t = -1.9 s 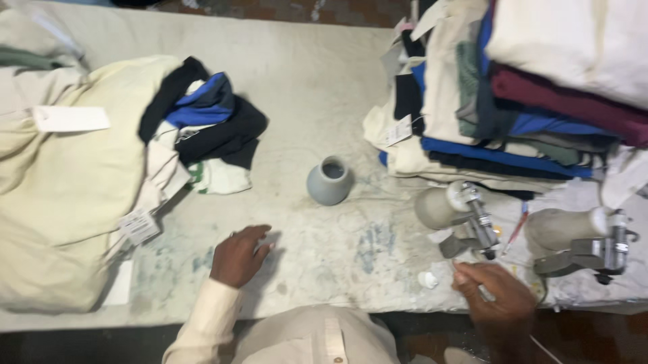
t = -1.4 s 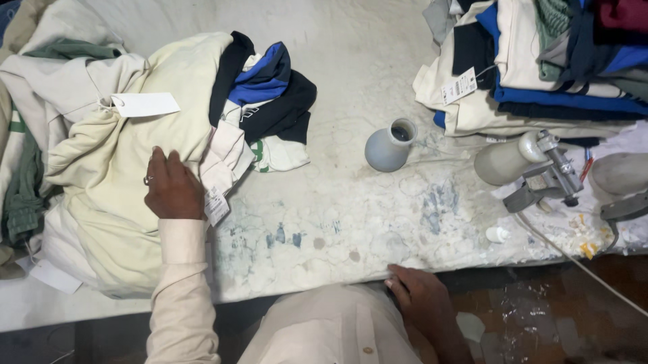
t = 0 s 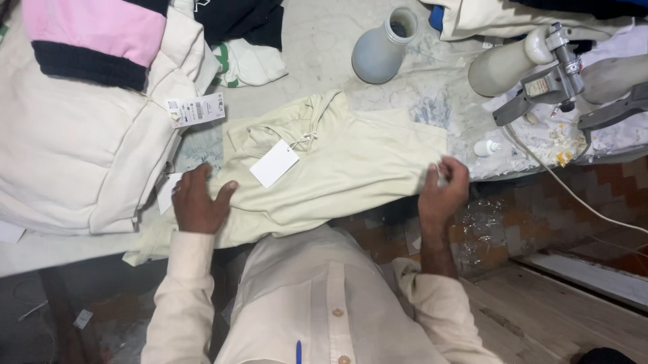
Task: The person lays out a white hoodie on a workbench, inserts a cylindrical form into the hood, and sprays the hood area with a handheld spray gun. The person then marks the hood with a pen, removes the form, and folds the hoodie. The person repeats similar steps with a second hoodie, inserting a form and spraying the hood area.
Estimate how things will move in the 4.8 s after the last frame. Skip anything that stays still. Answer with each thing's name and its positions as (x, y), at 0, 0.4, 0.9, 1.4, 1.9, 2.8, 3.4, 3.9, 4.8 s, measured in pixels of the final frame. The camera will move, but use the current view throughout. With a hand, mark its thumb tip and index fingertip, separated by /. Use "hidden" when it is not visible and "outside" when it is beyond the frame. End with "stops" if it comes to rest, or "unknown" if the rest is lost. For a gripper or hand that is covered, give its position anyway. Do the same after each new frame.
pale cream hoodie: (314, 167) (311, 166) (352, 195) (375, 227) (376, 266) (323, 154) (326, 128) (314, 139) (314, 173)
left hand: (238, 187)/(215, 171) (237, 173)/(218, 167) (314, 228)/(321, 216) (375, 185)/(387, 178) (213, 257)/(213, 248) (312, 233)/(324, 210) (251, 129)/(253, 125) (265, 231)/(252, 218) (231, 274)/(227, 280)
right hand: (426, 167)/(436, 160) (308, 189)/(302, 187) (373, 244)/(370, 225) (405, 327)/(410, 298) (481, 250)/(485, 246) (381, 199)/(379, 199) (392, 192)/(414, 179) (366, 231)/(365, 223) (409, 243)/(409, 247)

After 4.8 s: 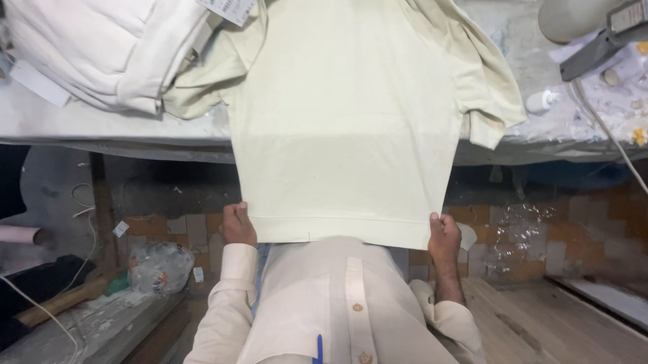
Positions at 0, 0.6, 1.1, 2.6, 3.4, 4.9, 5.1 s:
pale cream hoodie: (344, 111) (340, 54) (314, 50) (370, 62) (380, 40) (327, 66) (319, 72)
left hand: (245, 198)/(241, 204) (218, 91)/(215, 82) (112, 25)/(98, 22) (375, 95)/(385, 73) (409, 95)/(412, 37) (132, 70)/(113, 52) (88, 78)/(64, 56)
right hand: (433, 211)/(432, 216) (363, 129)/(374, 110) (349, 120)/(365, 90) (507, 118)/(522, 110) (588, 73)/(595, 77) (392, 95)/(407, 61) (376, 97)/(398, 62)

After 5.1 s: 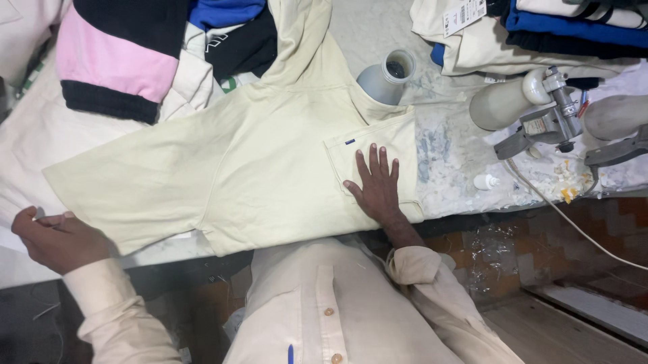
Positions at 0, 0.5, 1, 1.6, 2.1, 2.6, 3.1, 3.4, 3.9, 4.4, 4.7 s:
pale cream hoodie: (289, 167) (301, 154) (308, 144) (302, 160) (297, 174) (294, 170) (301, 175) (305, 174) (301, 175) (310, 176) (310, 178)
left hand: (62, 224)/(37, 212) (300, 48)/(292, 29) outside (317, 38)/(307, 22) (244, 184)/(262, 175) (314, 202)/(317, 187) (256, 128)/(247, 125) (307, 160)/(293, 131) (122, 207)/(74, 197) (168, 171)/(144, 163) (250, 216)/(248, 210)
right hand: (344, 182)/(358, 151) (331, 194)/(338, 164) (331, 194)/(335, 168) (333, 190)/(336, 163) (334, 193)/(342, 162) (361, 182)/(358, 176) (359, 122)/(357, 109) (316, 166)/(317, 135) (393, 231)/(404, 220) (376, 240)/(380, 229) (373, 261)/(371, 257)

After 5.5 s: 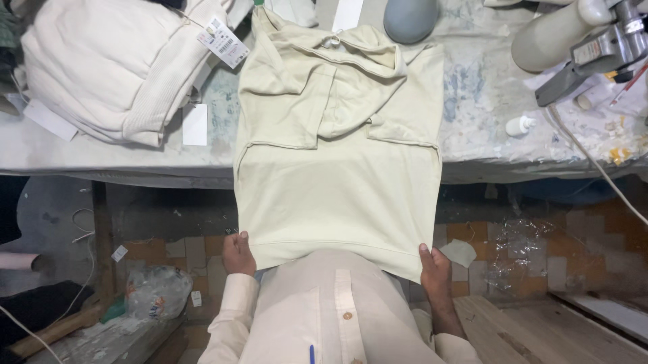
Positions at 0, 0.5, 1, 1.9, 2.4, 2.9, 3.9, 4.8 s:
pale cream hoodie: (339, 147) (339, 96) (339, 100) (341, 84) (361, 124) (285, 71) (333, 88) (333, 90)
small white dropper bottle: (519, 126) (519, 126) (519, 126) (519, 126) (519, 126) (519, 126) (519, 126) (458, 129)
left hand: (245, 226)/(243, 229) (232, 50)/(235, 46) (252, 136)/(240, 131) (273, 119)/(272, 110) (261, 97)/(258, 95) outside (241, 88)/(238, 80) (335, 110)/(331, 109)
right hand: (422, 244)/(416, 255) (468, 78)/(454, 71) (439, 135)/(452, 139) (376, 122)/(391, 73) (328, 236)/(366, 219) (375, 208)/(370, 190) (349, 138)/(362, 106) (445, 132)/(459, 117)

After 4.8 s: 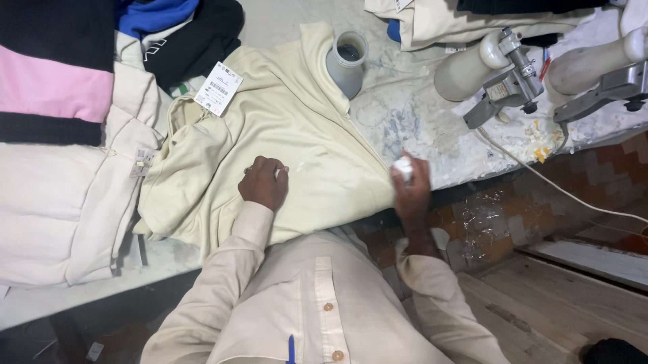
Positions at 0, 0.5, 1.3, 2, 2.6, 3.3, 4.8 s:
small white dropper bottle: (404, 168) (322, 181) (324, 181) (433, 146) (430, 141) stops
left hand: (286, 169)/(281, 169) (285, 170)/(278, 170) (286, 170)/(281, 170) (149, 200)/(136, 193) (292, 174)/(293, 170) (299, 163)/(301, 153) (297, 169)/(302, 155)
right hand: (393, 169)/(401, 153) (316, 185)/(323, 176) (321, 181)/(328, 173) (423, 141)/(438, 135) (407, 164)/(429, 149) (303, 148)/(310, 135) (305, 139)/(311, 137)

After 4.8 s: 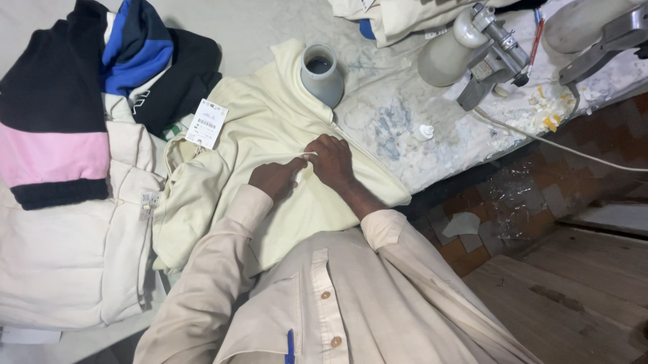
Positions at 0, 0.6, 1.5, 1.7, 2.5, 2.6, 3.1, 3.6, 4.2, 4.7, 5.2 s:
pale cream hoodie: (278, 162) (274, 169) (267, 168) (270, 171) (275, 174) (275, 174) (275, 174) (280, 168) (283, 166) (277, 165) (275, 163)
left hand: (298, 182)/(301, 167) (302, 196)/(293, 180) (301, 201)/(298, 189) (300, 206)/(298, 194) (161, 265)/(142, 264) (180, 261)/(153, 256) (177, 254)/(154, 246) (243, 214)/(229, 213) (315, 180)/(329, 164) (320, 180)/(326, 158) (286, 176)/(287, 157)
right hand: (298, 152)/(303, 149) (298, 169)/(301, 150) (296, 184)/(296, 177) (297, 180)/(299, 180) (468, 157)/(466, 159) (445, 154)/(459, 158) (462, 165)/(462, 160) (367, 190)/(368, 179) (320, 200)/(335, 166) (323, 206)/(337, 169) (328, 205)/(336, 166)

